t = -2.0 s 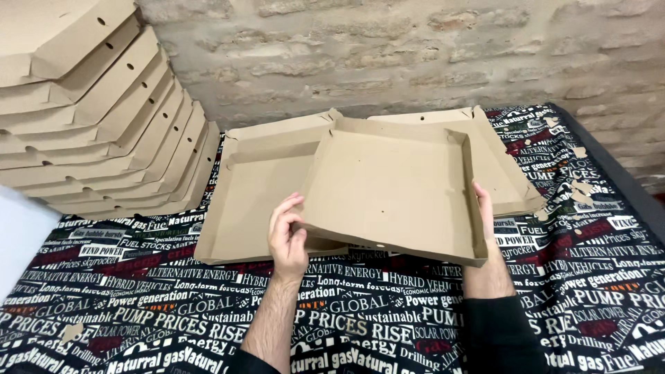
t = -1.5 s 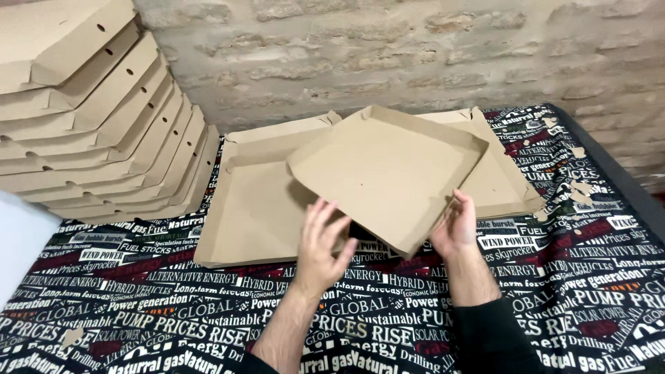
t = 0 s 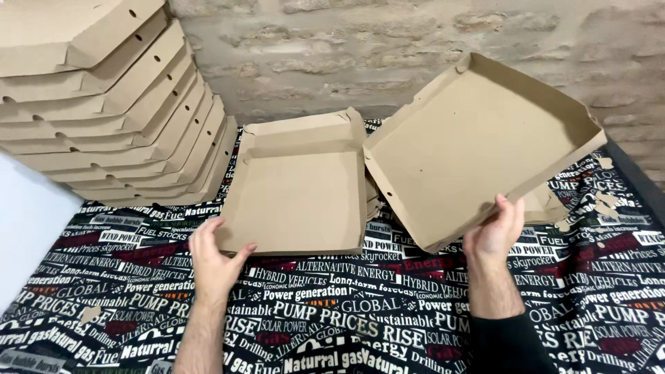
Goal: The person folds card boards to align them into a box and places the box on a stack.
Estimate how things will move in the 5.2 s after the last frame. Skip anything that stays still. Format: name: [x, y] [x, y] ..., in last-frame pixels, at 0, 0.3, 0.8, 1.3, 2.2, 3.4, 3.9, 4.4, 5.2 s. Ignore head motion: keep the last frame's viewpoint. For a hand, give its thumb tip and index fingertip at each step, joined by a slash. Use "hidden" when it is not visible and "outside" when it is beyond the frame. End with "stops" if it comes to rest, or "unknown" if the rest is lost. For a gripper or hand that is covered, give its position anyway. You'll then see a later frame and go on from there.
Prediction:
brown cardboard pizza box lid: [476, 151] [477, 118] [401, 100] [346, 108] [276, 165] [299, 191] [301, 192] [295, 196] [215, 258]
brown cardboard pizza box base: [296, 199] [293, 199] [286, 201] [286, 202] [274, 224] hidden hidden hidden hidden
left hand: [255, 243]/[222, 221] [257, 256]/[224, 232] [258, 252]/[231, 232] [257, 256]/[228, 231] [259, 257]/[229, 230] [257, 257]/[239, 226] [256, 261]/[241, 229] [232, 240]/[223, 230] [147, 314]/[145, 319]
right hand: [499, 202]/[514, 191] [484, 165]/[502, 146] [414, 139]/[425, 112] [366, 141]/[372, 111] [277, 183]/[279, 165] [386, 229]/[382, 217] [376, 234]/[377, 224] [364, 227]/[367, 237] [353, 245]/[349, 253]

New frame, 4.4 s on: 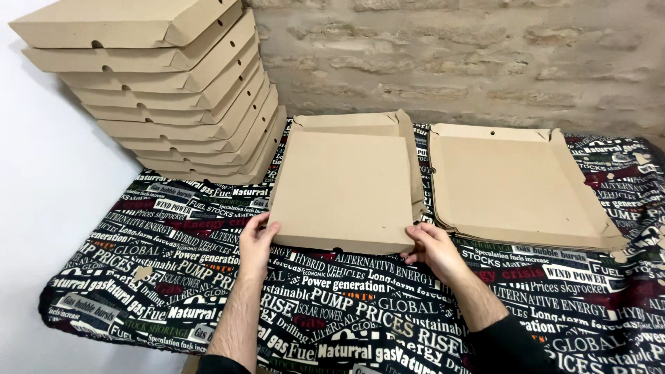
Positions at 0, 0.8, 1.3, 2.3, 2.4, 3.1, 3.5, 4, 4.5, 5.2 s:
brown cardboard pizza box lid: [343, 189] [266, 238] [164, 258] [170, 234] stops
brown cardboard pizza box base: [348, 125] [348, 125] [348, 125] [348, 125] [348, 125] [354, 160] [365, 171] [396, 180] [426, 179] [419, 180]
left hand: [279, 224]/[271, 212] [204, 280]/[195, 285] [102, 307]/[105, 310] [289, 243]/[274, 220] [331, 240]/[325, 217] [354, 199]/[355, 200] [358, 207]/[359, 204] [388, 229]/[391, 223] [430, 252]/[436, 235] [389, 247]/[389, 243]
right hand: [407, 229]/[409, 239] [395, 244]/[391, 251] [394, 247]/[390, 252] [388, 257]/[388, 260] [392, 254]/[391, 254] [394, 255]/[392, 254] [463, 210]/[440, 215] [511, 221]/[447, 198] [466, 206]/[473, 211] [451, 209]/[447, 213]

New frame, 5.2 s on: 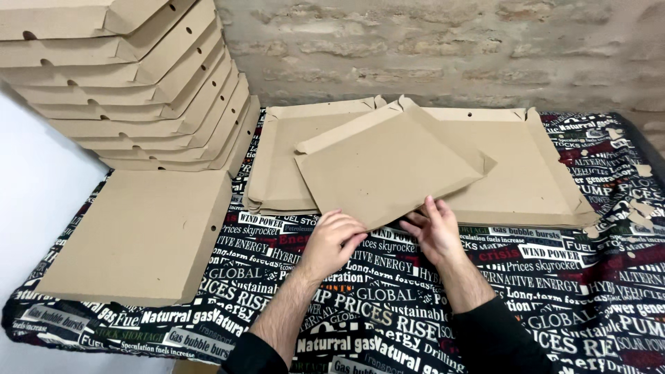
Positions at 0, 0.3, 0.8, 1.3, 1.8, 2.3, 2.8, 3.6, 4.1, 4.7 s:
brown cardboard pizza box base: [390, 166] [397, 168] [407, 165] [415, 163] [411, 163] [396, 187] [396, 181] [400, 176] [408, 171] [397, 188]
left hand: [366, 236]/[366, 232] [370, 250]/[357, 220] [362, 228]/[358, 227] [362, 226]/[358, 225] [348, 222]/[337, 209] [286, 196]/[302, 192] [312, 206]/[320, 196] [350, 243]/[336, 209] [349, 235]/[319, 190] [290, 196]/[300, 180]
right hand: [427, 194]/[424, 198] [439, 195]/[440, 209] [433, 196]/[432, 205] [430, 199]/[430, 205] [439, 196]/[440, 201] [490, 185]/[473, 188] [440, 192]/[443, 207] [436, 201]/[436, 195] [437, 202]/[438, 195] [511, 190]/[471, 186]

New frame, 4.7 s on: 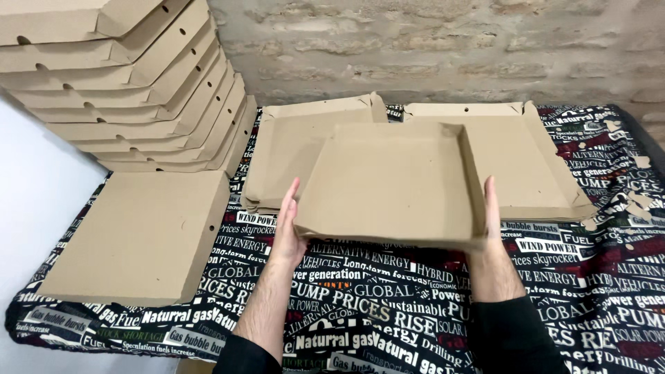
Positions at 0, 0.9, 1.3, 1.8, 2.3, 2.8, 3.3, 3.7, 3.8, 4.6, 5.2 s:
brown cardboard pizza box base: [393, 183] [385, 168] [387, 168] [387, 164] [392, 165] [384, 201] [376, 191] [340, 176] [336, 178] [309, 187] [309, 187]
brown cardboard pizza box lid: [507, 161] [507, 161] [507, 161] [507, 161] [507, 161] [507, 161] [507, 161] [507, 161] [507, 161] [507, 161] [495, 154]
left hand: [287, 193]/[297, 177] [337, 231]/[319, 197] [335, 226]/[323, 195] [338, 230]/[319, 197] [311, 225]/[304, 188] [249, 204]/[274, 180] [263, 209]/[288, 192] [292, 266]/[250, 201] [289, 267]/[246, 203] [345, 254]/[345, 232] [414, 241]/[408, 236]
right hand: [508, 183]/[467, 180] [449, 189]/[448, 195] [446, 188]/[447, 193] [447, 188]/[449, 195] [456, 188]/[455, 193] [485, 171]/[479, 179] [457, 183]/[456, 184] [418, 195]/[419, 181] [414, 196]/[415, 184] [451, 220]/[459, 203] [458, 215]/[461, 212]

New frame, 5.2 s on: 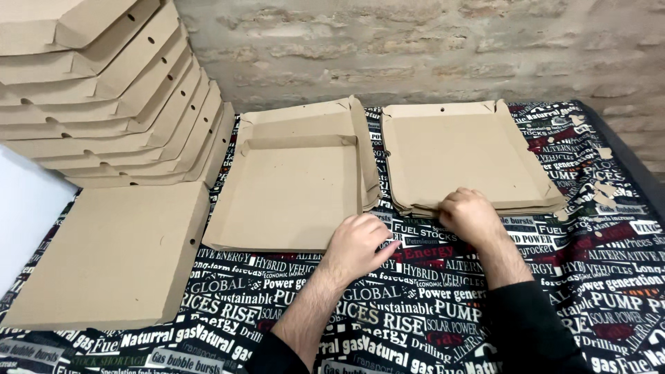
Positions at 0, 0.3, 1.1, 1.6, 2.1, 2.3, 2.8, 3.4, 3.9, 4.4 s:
brown cardboard pizza box lid: [459, 158] [470, 144] [521, 159] [519, 161] [480, 187] [459, 185] [442, 151] [453, 145] [456, 143] [464, 154]
left hand: [396, 242]/[390, 237] [395, 235]/[391, 230] [423, 188]/[423, 185] [414, 202]/[409, 185] [360, 222]/[342, 209] [345, 220]/[328, 207] [386, 233]/[379, 208] [380, 225]/[377, 221] [382, 226]/[375, 218] [359, 218]/[356, 210]
right hand: [438, 213]/[440, 210] [457, 179]/[456, 174] [449, 184]/[449, 179] [419, 233]/[421, 228] [516, 196]/[499, 185] [522, 181]/[502, 184] [463, 187]/[463, 184] [459, 191]/[460, 190] [459, 196]/[462, 188] [555, 190]/[497, 154]

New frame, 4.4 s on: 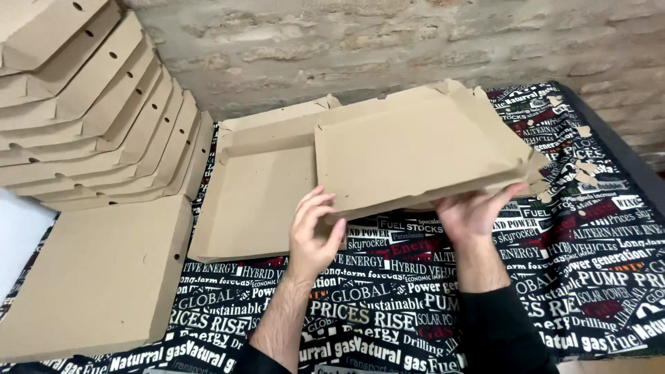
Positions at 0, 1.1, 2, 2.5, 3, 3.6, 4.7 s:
brown cardboard pizza box lid: [421, 151] [405, 153] [411, 145] [416, 157] [408, 152] [419, 139] [475, 117]
left hand: [342, 219]/[338, 211] [379, 235]/[375, 232] [370, 228]/[364, 219] [342, 225]/[342, 221] [341, 217]/[332, 194] [367, 230]/[362, 229] [237, 256]/[184, 230]
right hand: [534, 175]/[475, 142] [444, 182]/[444, 181] [434, 187]/[441, 181] [494, 173]/[458, 165] [480, 169]/[461, 164] [450, 184]/[448, 177] [501, 173]/[497, 182]

